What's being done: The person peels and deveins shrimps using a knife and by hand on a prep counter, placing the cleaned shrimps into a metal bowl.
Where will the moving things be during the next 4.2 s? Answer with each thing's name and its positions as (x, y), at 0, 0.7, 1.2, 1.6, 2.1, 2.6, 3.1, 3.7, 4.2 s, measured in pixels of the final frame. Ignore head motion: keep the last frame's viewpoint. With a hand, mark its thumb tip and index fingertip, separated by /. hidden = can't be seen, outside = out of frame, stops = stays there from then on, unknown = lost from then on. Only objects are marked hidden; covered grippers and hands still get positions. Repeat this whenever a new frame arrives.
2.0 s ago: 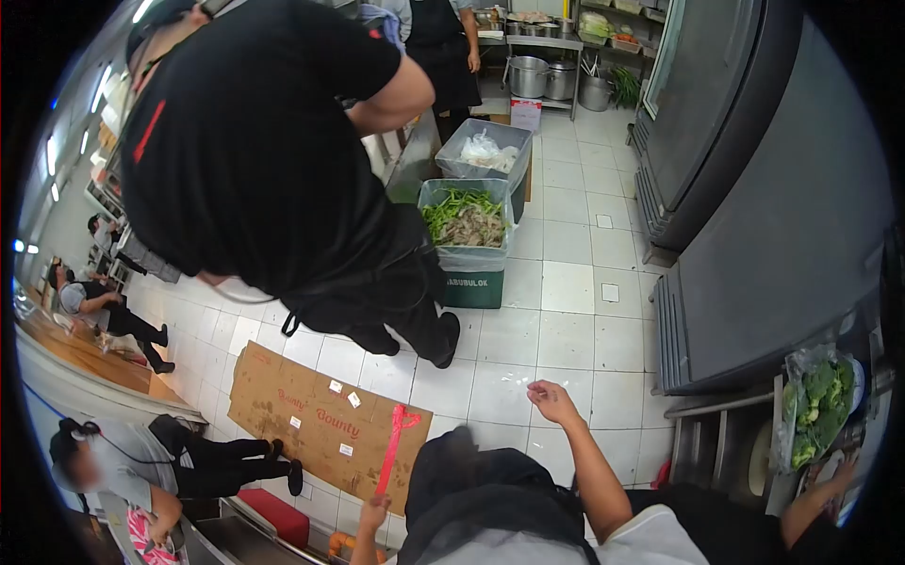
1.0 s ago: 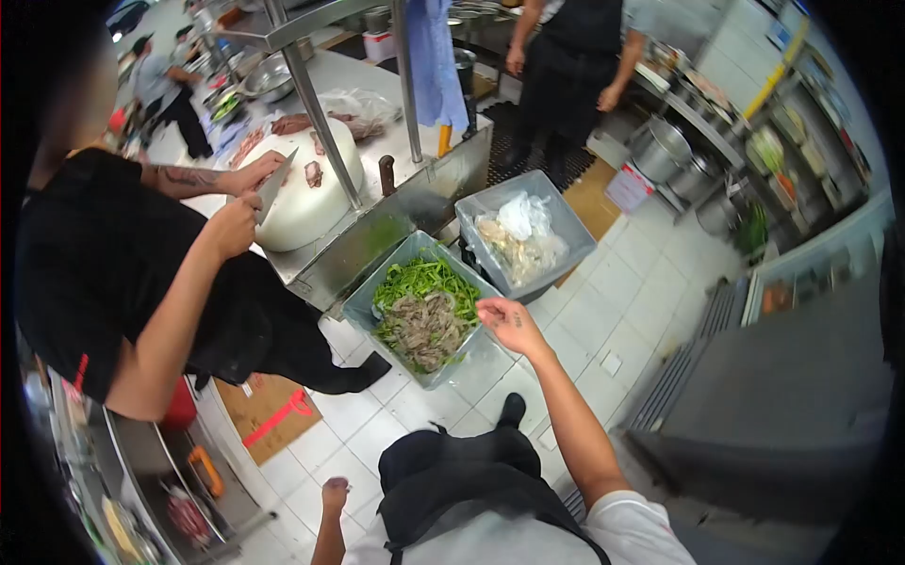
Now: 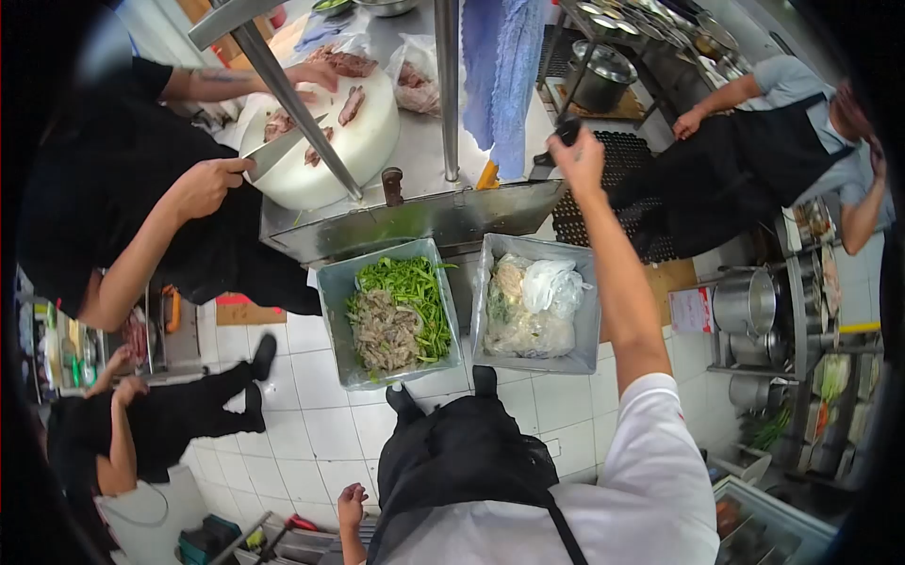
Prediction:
long black-handled knife: (554, 150) (476, 429) outside (223, 551) (150, 501) (105, 409) (94, 353) (91, 344) (84, 359)
shiny steel mixing bowl: hidden hidden (91, 356) (91, 356) (91, 356) (91, 356) (93, 353) (96, 301) (96, 301)
left hand: (361, 482)/(362, 480) (372, 472)/(370, 465) (282, 538)/(303, 533) (242, 540)/(246, 536) (182, 500)/(188, 499) (113, 435)/(118, 433) (98, 362)/(101, 360) (98, 311)/(102, 311) (105, 347)/(104, 343)
right hand: (549, 133)/(569, 129) (553, 341)/(566, 300) (301, 558)/(279, 549) (252, 553)/(226, 546) (172, 503)/(181, 503) (122, 409)/(128, 411) (111, 364)/(116, 367) (106, 362)/(111, 366) (99, 377)/(103, 381)

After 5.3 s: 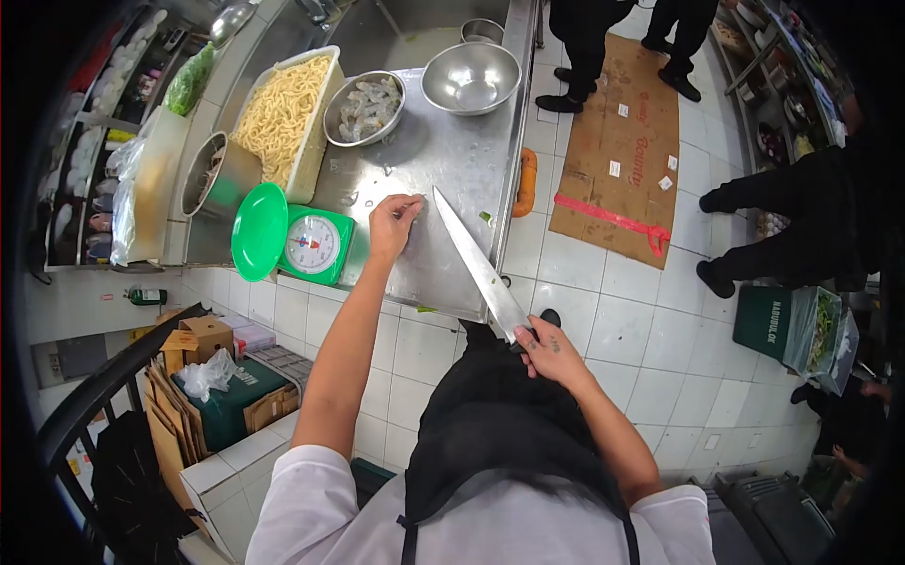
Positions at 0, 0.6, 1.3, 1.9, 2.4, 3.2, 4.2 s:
right hand: (519, 325)/(521, 334) (509, 315)/(513, 326) (509, 312)/(512, 321) (511, 315)/(516, 327) (516, 327)/(526, 338) (519, 333)/(532, 342) (515, 340)/(530, 351)

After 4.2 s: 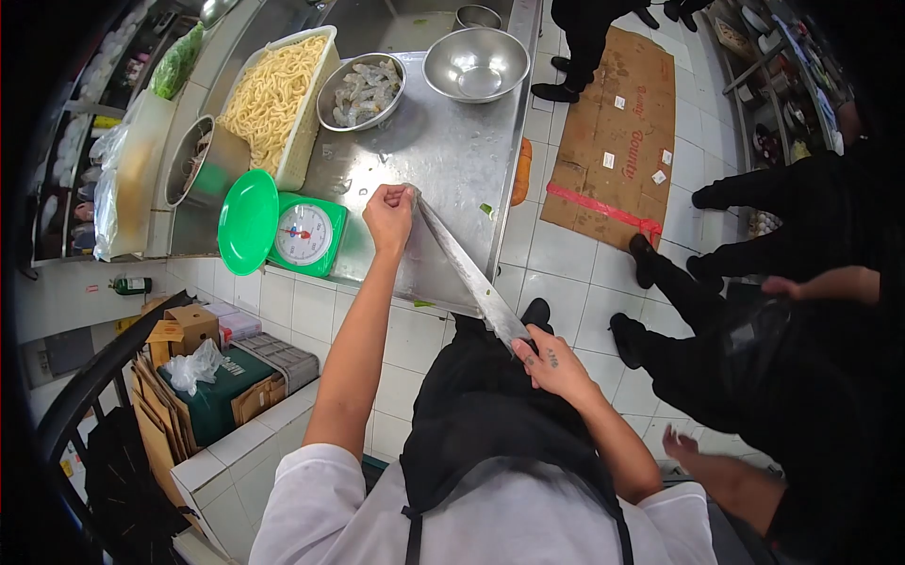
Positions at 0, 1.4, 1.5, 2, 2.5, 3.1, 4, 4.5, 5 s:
long black-handled knife: (479, 287) (484, 285) (492, 282) (493, 273) (481, 273) (489, 264) (483, 245) (471, 244) (497, 249)
left hand: (412, 184)/(407, 186) (412, 186)/(406, 186) (412, 185)/(407, 186) (418, 185)/(414, 182) (413, 184)/(409, 183) (418, 181)/(410, 184) (413, 174)/(410, 178) (407, 165)/(406, 166) (429, 167)/(446, 165)
right hand: (517, 339)/(530, 349) (522, 336)/(537, 343) (526, 334)/(539, 343) (528, 328)/(541, 334) (517, 325)/(529, 328) (524, 319)/(537, 323) (500, 304)/(516, 314) (477, 302)/(493, 318) (503, 312)/(515, 328)

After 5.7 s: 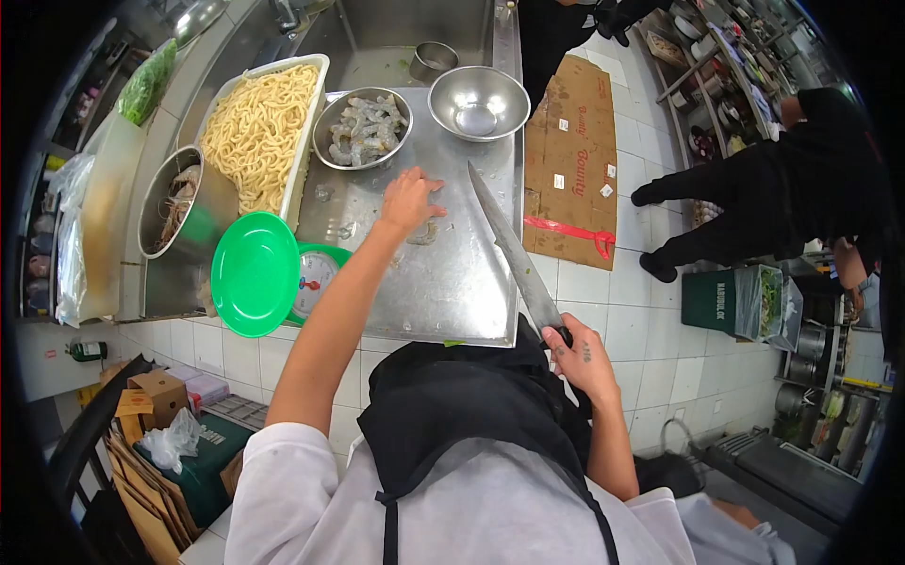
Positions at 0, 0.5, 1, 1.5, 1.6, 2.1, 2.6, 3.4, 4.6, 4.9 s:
long black-handled knife: (526, 274) (539, 273) (521, 292) (517, 296) (529, 285) (524, 288) (531, 287) (527, 282) (543, 280) (540, 268)
raw gray shrimp: (424, 236) (424, 236) (423, 244) (398, 248) (398, 245) (412, 225) (482, 109) stops
raw gray shrimp: hidden hidden hidden hidden hidden hidden hidden hidden (378, 125) (421, 195)
left hand: (446, 210)/(444, 180) (423, 196)/(416, 166) (433, 250)/(422, 242) (395, 242)/(397, 240) (393, 239)/(394, 236) (430, 236)/(411, 214) (450, 107)/(429, 85) (378, 146)/(375, 125) (371, 137)/(376, 125) (411, 191)/(419, 179)
right hand: (547, 325)/(558, 337) (566, 316)/(574, 323) (555, 326)/(564, 327) (556, 331)/(564, 329) (567, 326)/(576, 328) (564, 334)/(576, 339) (566, 333)/(577, 337) (561, 329)/(571, 333) (575, 331)/(583, 338) (575, 315)/(583, 321)

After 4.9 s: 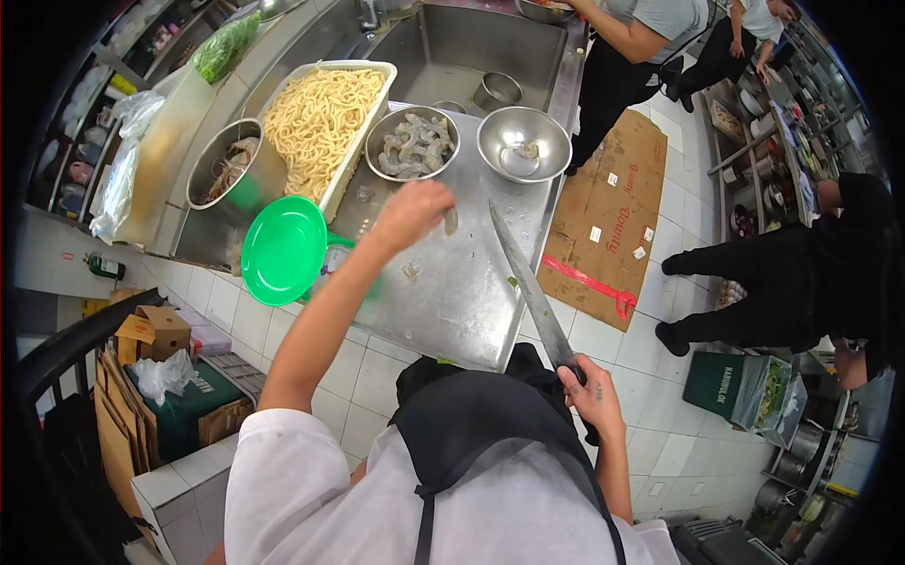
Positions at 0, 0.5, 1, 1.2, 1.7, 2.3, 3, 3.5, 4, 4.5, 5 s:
long black-handled knife: (542, 312) (525, 317) (516, 321) (512, 314) (517, 286) (489, 282) (475, 316) (467, 320) (463, 317) (463, 315) (458, 320)
raw gray shrimp: (450, 219) (432, 253) (437, 246) (437, 250) (437, 244) (434, 230) stops
left hand: (442, 214)/(451, 204) (439, 252)/(441, 242) (430, 243)/(432, 230) (440, 247)/(444, 234) (432, 239)/(445, 230) (443, 233)/(444, 221) stops
right hand: (563, 364)/(570, 371) (546, 360)/(555, 370) (540, 366)/(545, 372) (543, 362)/(551, 366) (531, 332)/(539, 347) (502, 323)/(500, 334) (482, 361)/(477, 366) (478, 368)/(472, 376) (473, 366)/(469, 372) (473, 364)/(468, 371) (466, 367)/(463, 375)

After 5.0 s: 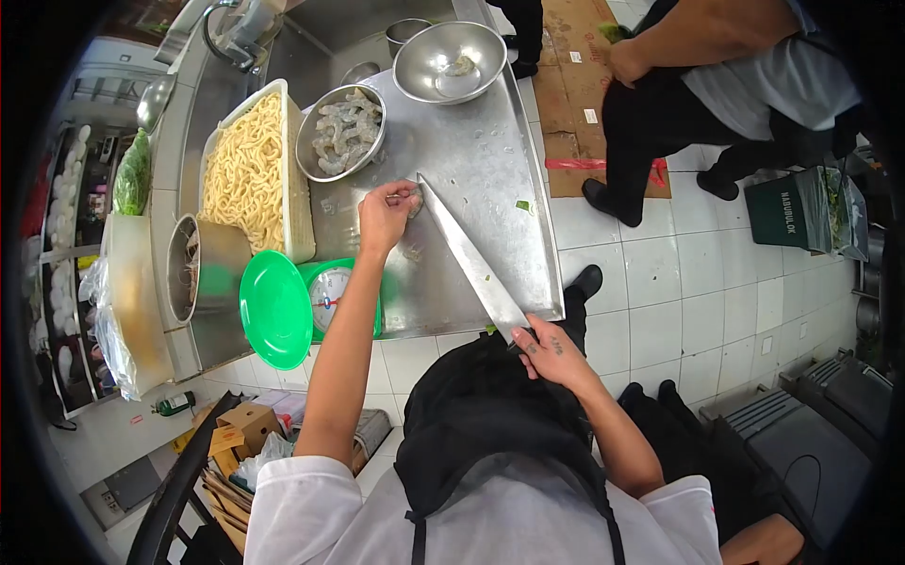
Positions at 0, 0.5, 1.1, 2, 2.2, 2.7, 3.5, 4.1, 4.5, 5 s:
long black-handled knife: (484, 280) (489, 291) (497, 309) (502, 297) (503, 293) (503, 293) (490, 290) (487, 285) stops
right hand: (516, 326)/(520, 335) (524, 341)/(518, 336) (535, 358)/(540, 369) (536, 352)/(549, 357) (539, 352)/(551, 358) (540, 355)/(552, 358) (526, 351)/(538, 352) (524, 345)/(537, 346) (525, 341)/(539, 344) (525, 336)/(538, 340)

